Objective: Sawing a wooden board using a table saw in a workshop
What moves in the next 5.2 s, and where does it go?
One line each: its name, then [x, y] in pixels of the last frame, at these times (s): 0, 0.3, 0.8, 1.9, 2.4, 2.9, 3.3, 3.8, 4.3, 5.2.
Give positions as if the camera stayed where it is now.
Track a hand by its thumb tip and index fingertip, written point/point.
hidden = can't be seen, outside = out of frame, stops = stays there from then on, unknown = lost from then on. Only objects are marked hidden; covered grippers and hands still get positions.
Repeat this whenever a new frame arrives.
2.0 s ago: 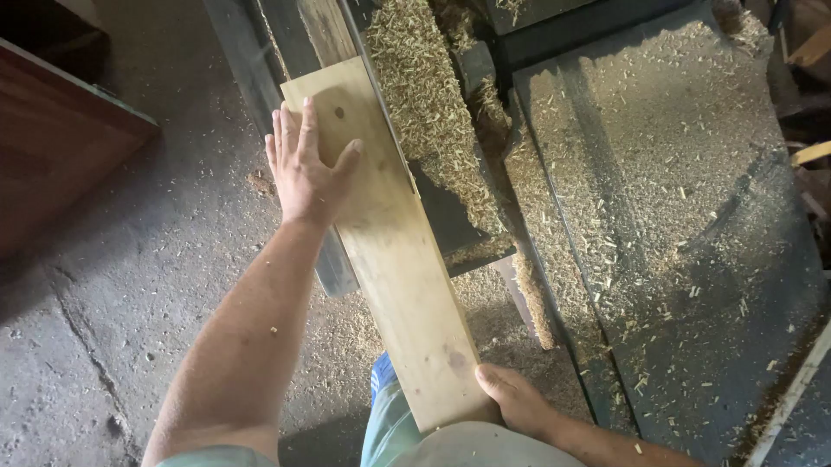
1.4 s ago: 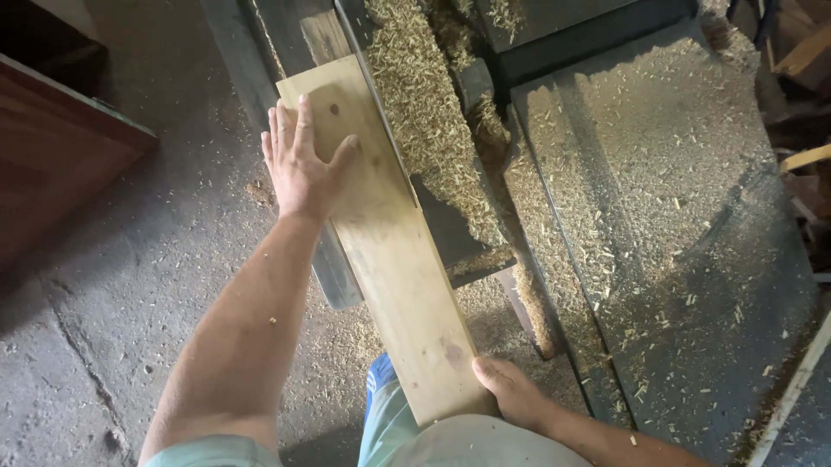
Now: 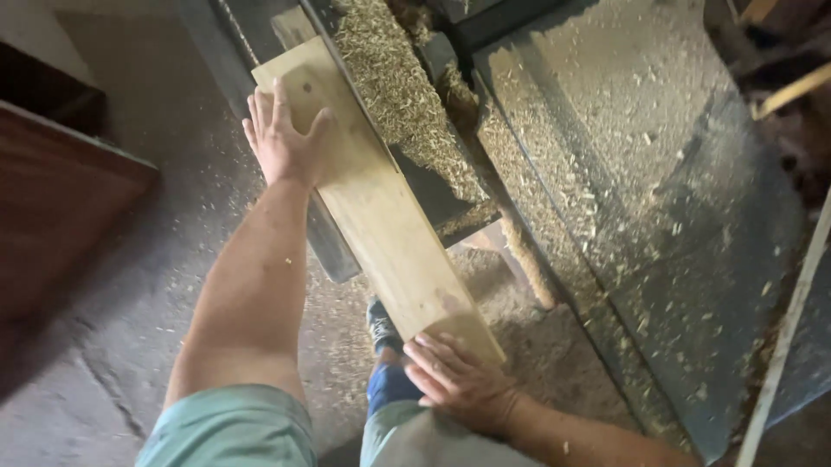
pale wooden board: [374, 214] [376, 211] [373, 201] [363, 178] [358, 170] [354, 160] [350, 153] [343, 144] [337, 137] [322, 134]
left hand: [328, 108]/[275, 78] [329, 110]/[275, 75] [322, 102]/[270, 69] [310, 78]/[257, 48] [306, 66]/[252, 37] [302, 57]/[246, 25] [298, 49]/[242, 19] [294, 42]/[238, 7] [292, 38]/[236, 7] [286, 33]/[230, 0]
right hand: [417, 396]/[409, 367] [414, 370]/[416, 366] [415, 358]/[410, 350] [401, 331]/[401, 329] [396, 321]/[393, 320] [391, 311]/[388, 310] [385, 303]/[382, 300] [387, 304]/[366, 291] [357, 308]/[362, 271] [358, 289]/[351, 267]

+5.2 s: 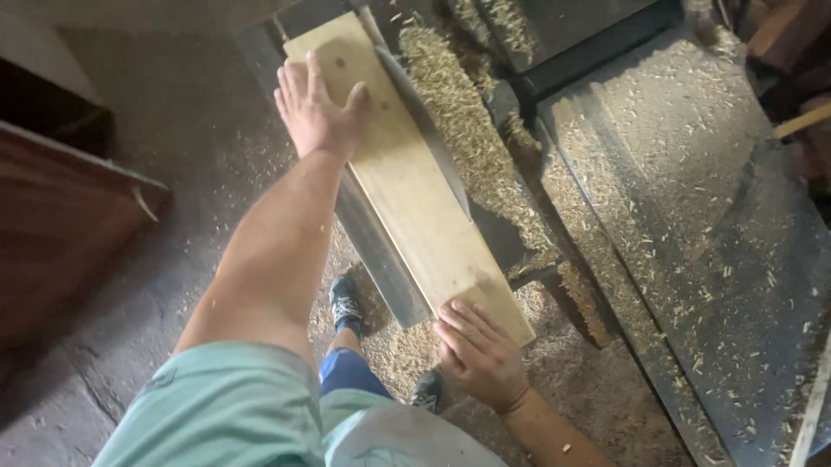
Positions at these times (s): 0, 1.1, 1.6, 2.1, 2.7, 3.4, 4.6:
pale wooden board: [405, 185] [390, 161] [385, 151] [378, 140] [378, 134] [379, 130] [371, 124]
left hand: [364, 83]/[309, 49] [351, 62]/[300, 41] [345, 81]/[297, 47] [370, 151]/[339, 116] [373, 174]/[352, 135] stops
right hand: [445, 342]/[437, 319] [427, 313]/[418, 300] [425, 304]/[414, 293] [420, 302]/[410, 292] [420, 290]/[408, 276] [415, 274]/[401, 259] [398, 259]/[386, 244]

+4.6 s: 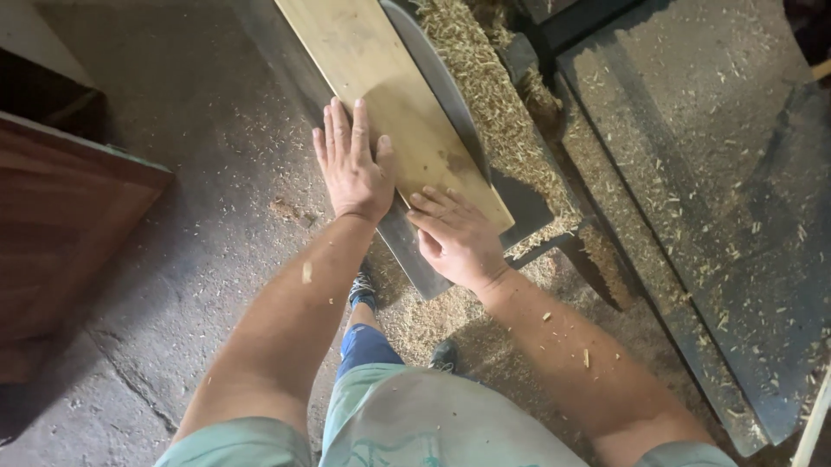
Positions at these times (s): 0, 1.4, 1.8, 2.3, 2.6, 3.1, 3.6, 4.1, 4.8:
pale wooden board: [383, 86] [366, 68] [366, 69] [362, 73] [359, 75] [356, 76] [351, 75] [329, 32] [353, 45]
left hand: [387, 141]/[359, 100] [387, 140]/[358, 101] [388, 141]/[356, 102] [380, 141]/[354, 101] [380, 138]/[355, 102] [375, 136]/[354, 100] [370, 133]/[349, 99] [377, 133]/[348, 96] outside
right hand: [419, 228]/[405, 212] [402, 210]/[390, 196] [400, 207]/[387, 196] [392, 205]/[385, 192] [391, 206]/[386, 192] [388, 201]/[379, 191] [388, 199]/[377, 184] [383, 199]/[373, 178] [433, 271]/[452, 240]

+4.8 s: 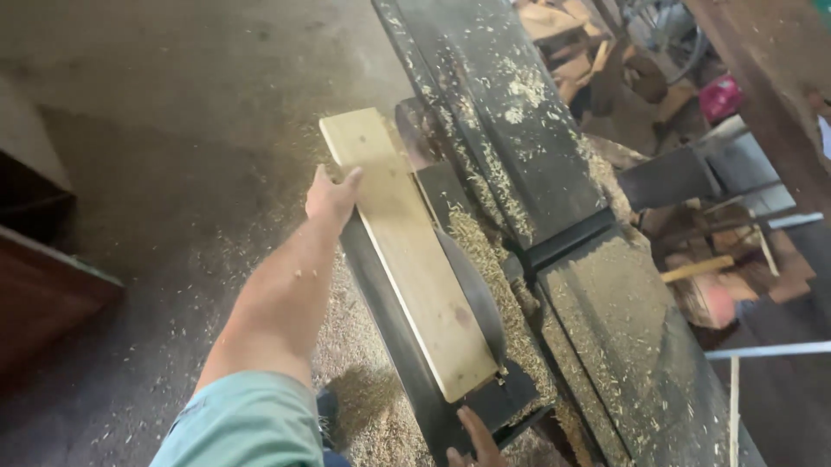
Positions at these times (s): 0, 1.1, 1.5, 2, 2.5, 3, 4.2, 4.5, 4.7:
pale wooden board: [406, 253] [326, 358] outside outside outside outside [709, 462] [723, 465] outside
left hand: [359, 170]/[324, 168] [273, 352]/[291, 331] outside outside outside outside outside outside outside
right hand: [450, 441]/[459, 409] outside outside outside outside outside outside outside outside

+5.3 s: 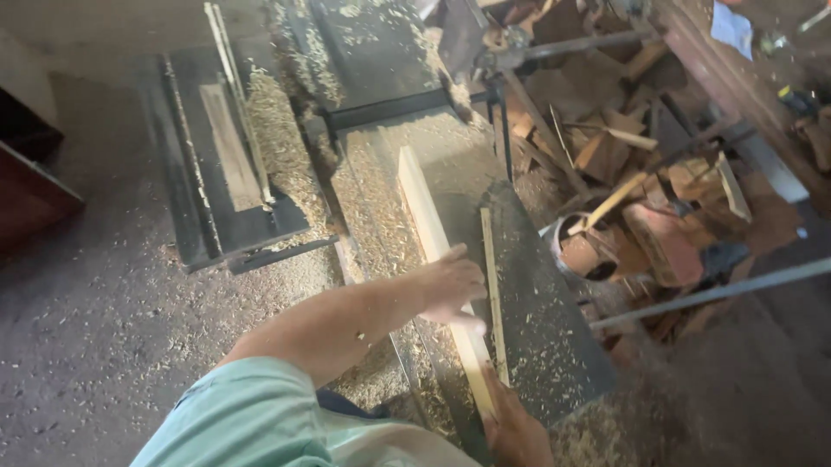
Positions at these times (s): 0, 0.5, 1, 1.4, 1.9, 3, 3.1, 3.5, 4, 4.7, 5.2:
pale wooden board: [448, 283] [430, 254] [412, 226] [401, 205] [387, 185] [366, 157] [364, 153] [357, 145] [334, 119] [311, 83] [295, 58]
left hand: [487, 329]/[482, 297] [464, 234]/[447, 198] [439, 201]/[426, 168] [429, 181]/[417, 153] [414, 160]/[407, 128] [393, 132]/[389, 103] [394, 130]/[388, 100] [395, 146]/[403, 142] [308, 310]/[316, 281] [214, 249]/[211, 238] [220, 233]/[212, 219]
right hand: [486, 420]/[488, 368] [471, 375]/[473, 322] [453, 338]/[450, 291] [443, 313]/[443, 269] [428, 297]/[425, 251] [406, 266]/[406, 224] [404, 262]/[403, 220] [399, 244]/[396, 214] [374, 211]/[376, 173] [349, 165]/[354, 124] [334, 140]/[338, 103]

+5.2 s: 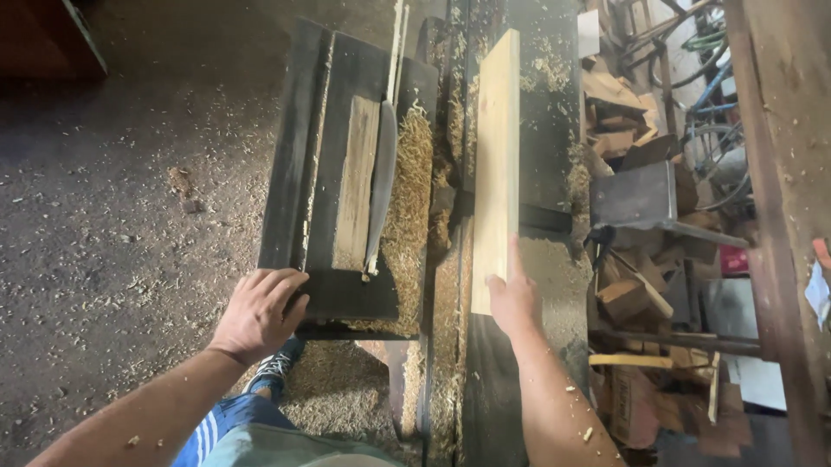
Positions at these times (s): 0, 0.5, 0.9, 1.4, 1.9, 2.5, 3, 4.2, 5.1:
pale wooden board: [497, 169] [495, 130] [493, 100] [490, 76] [486, 48] [504, 128] [548, 337] [553, 465] [507, 421]
left hand: [309, 302]/[307, 280] [305, 297]/[307, 278] [302, 291]/[307, 273] [299, 293]/[305, 272] [297, 297]/[304, 273] [305, 294]/[311, 271] [468, 437]/[468, 405] [599, 443]/[574, 431] [558, 458]/[556, 393]
right hand: [491, 279]/[511, 238] [491, 235]/[511, 194] [494, 200]/[516, 155] [492, 173]/[514, 129] [492, 140]/[510, 95] [523, 202]/[542, 175] outside/[576, 426] outside outside

